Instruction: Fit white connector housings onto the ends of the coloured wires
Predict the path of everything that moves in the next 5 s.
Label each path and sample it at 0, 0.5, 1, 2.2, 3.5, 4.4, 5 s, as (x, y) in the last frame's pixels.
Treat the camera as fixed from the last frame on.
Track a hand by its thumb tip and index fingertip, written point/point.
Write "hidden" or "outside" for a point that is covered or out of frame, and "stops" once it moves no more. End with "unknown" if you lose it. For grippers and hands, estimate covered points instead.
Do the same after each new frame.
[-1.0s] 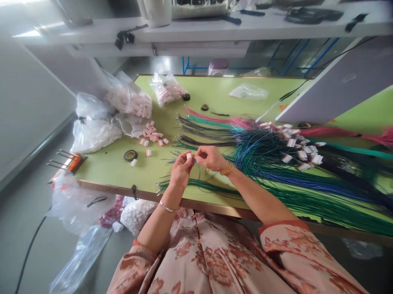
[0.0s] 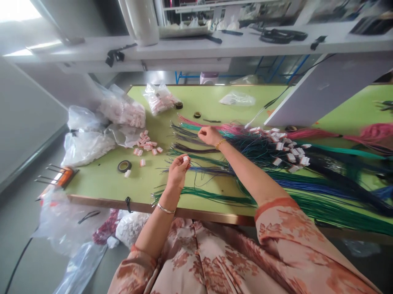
white connector housing: (186, 159) (186, 160) (186, 161) (183, 160) (184, 160) (185, 160) (186, 151)
grey wire: hidden (196, 134) (196, 133) (181, 138) (189, 158) (189, 159) hidden
right hand: (200, 136)/(198, 138) (198, 139)/(198, 140) (198, 136)/(197, 137) (181, 141)/(182, 144) (189, 161)/(191, 163) (189, 160)/(190, 162) (199, 135)/(198, 138)

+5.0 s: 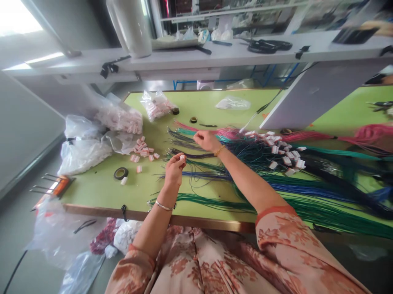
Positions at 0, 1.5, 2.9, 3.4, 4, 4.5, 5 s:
teal wire: hidden (180, 126) (188, 157) (188, 157) (200, 158) stops
right hand: (195, 141)/(195, 144) (181, 129)/(182, 130) (187, 160)/(188, 160) (188, 158)/(188, 159) (198, 131)/(197, 130) (196, 127)/(196, 128) (191, 122)/(192, 122)

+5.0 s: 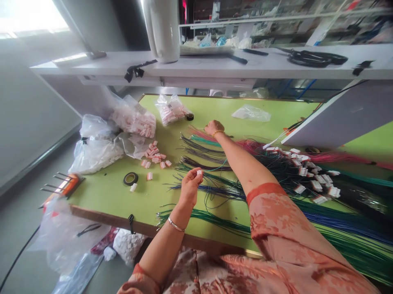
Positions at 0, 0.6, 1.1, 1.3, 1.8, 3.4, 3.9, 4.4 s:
white connector housing: (200, 172) (201, 173) (198, 171) (198, 171) (199, 170) (282, 147) (280, 149) hidden
pink wire: (206, 129) (192, 122) (201, 157) (204, 167) (204, 168) hidden hidden hidden
left hand: (204, 172)/(201, 170) (205, 173)/(202, 170) (202, 172)/(198, 167) (202, 171)/(198, 167) (203, 172)/(199, 168) (197, 169)/(196, 164) (172, 171)/(173, 167) unknown
right hand: (206, 129)/(207, 130) (193, 125)/(192, 127) (202, 163)/(202, 162) (205, 170)/(206, 171) (205, 172)/(206, 173) (284, 150)/(285, 146) (281, 151)/(279, 146) (197, 207)/(196, 208)

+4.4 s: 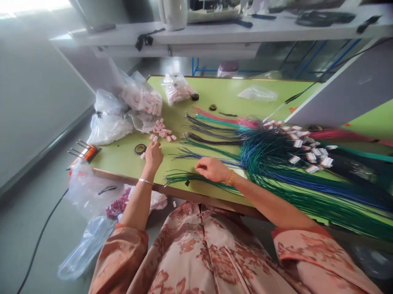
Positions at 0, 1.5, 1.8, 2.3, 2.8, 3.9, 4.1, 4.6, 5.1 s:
white connector housing: hidden (168, 164) (170, 166) (175, 169) (180, 171) (179, 171) (178, 172) (177, 166) (180, 167)
green wire: (196, 169) (175, 166) (178, 169) (180, 171) (185, 173) (193, 172) (192, 173) hidden hidden
blue wire: hidden hidden hidden hidden hidden (179, 155) (176, 156) (185, 164) (186, 168)
right hand: (198, 170)/(198, 171) (175, 170)/(177, 171) (179, 172)/(181, 174) (181, 173)/(184, 176) (186, 175)/(186, 177) (181, 159)/(180, 160) (178, 160)/(178, 161) (185, 168)/(187, 171) (187, 170)/(190, 174)

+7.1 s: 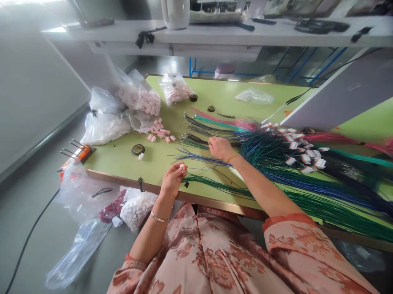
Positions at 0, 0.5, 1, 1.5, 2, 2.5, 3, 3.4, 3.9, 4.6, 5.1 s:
white connector housing: (182, 167) (182, 166) (182, 167) (182, 166) (181, 162) (183, 161) (187, 163) stops
dark green wire: hidden (209, 138) (201, 134) (193, 128) (188, 153) (191, 161) (191, 163) (192, 163) hidden hidden hidden
left hand: (184, 166)/(183, 164) (184, 166)/(182, 164) (184, 166)/(182, 164) (184, 165)/(183, 163) (183, 161)/(182, 159) (185, 162)/(183, 159) (189, 163)/(187, 161) stops
right hand: (210, 145)/(209, 146) (209, 141)/(210, 143) (202, 139)/(203, 139) (194, 132)/(195, 132) (189, 156)/(191, 158) (193, 165)/(194, 168) (192, 166)/(194, 169) (192, 167)/(195, 169) (208, 144)/(207, 146) (206, 141)/(204, 141) (205, 136)/(205, 137)

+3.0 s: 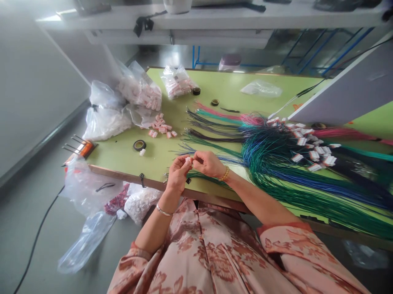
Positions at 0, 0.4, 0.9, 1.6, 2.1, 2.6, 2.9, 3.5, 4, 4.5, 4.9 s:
white connector housing: (188, 159) (189, 158) (189, 157) (189, 159) (189, 159) (190, 154) (193, 148) (198, 148) (200, 149) (202, 146) (199, 142)
dark brown wire: hidden hidden hidden (208, 133) (206, 128) (196, 133) (202, 143) (204, 148) (204, 148) (206, 146) hidden
left hand: (191, 159)/(188, 157) (192, 158)/(188, 156) (193, 156)/(190, 155) (193, 158)/(190, 157) (192, 158)/(190, 157) (192, 153)/(190, 152) (196, 147)/(193, 146) (201, 147)/(198, 146) (204, 147)/(200, 146) (206, 144)/(202, 144) (202, 140)/(199, 140)
right hand: (193, 163)/(196, 165) (194, 163)/(196, 166) (210, 140)/(209, 142) (209, 136)/(207, 136) (207, 132)/(208, 132) (196, 138)/(197, 139) (202, 147)/(204, 148) (205, 152)/(207, 153) (204, 150)/(207, 153) (206, 148)/(208, 151) (202, 126)/(200, 128)

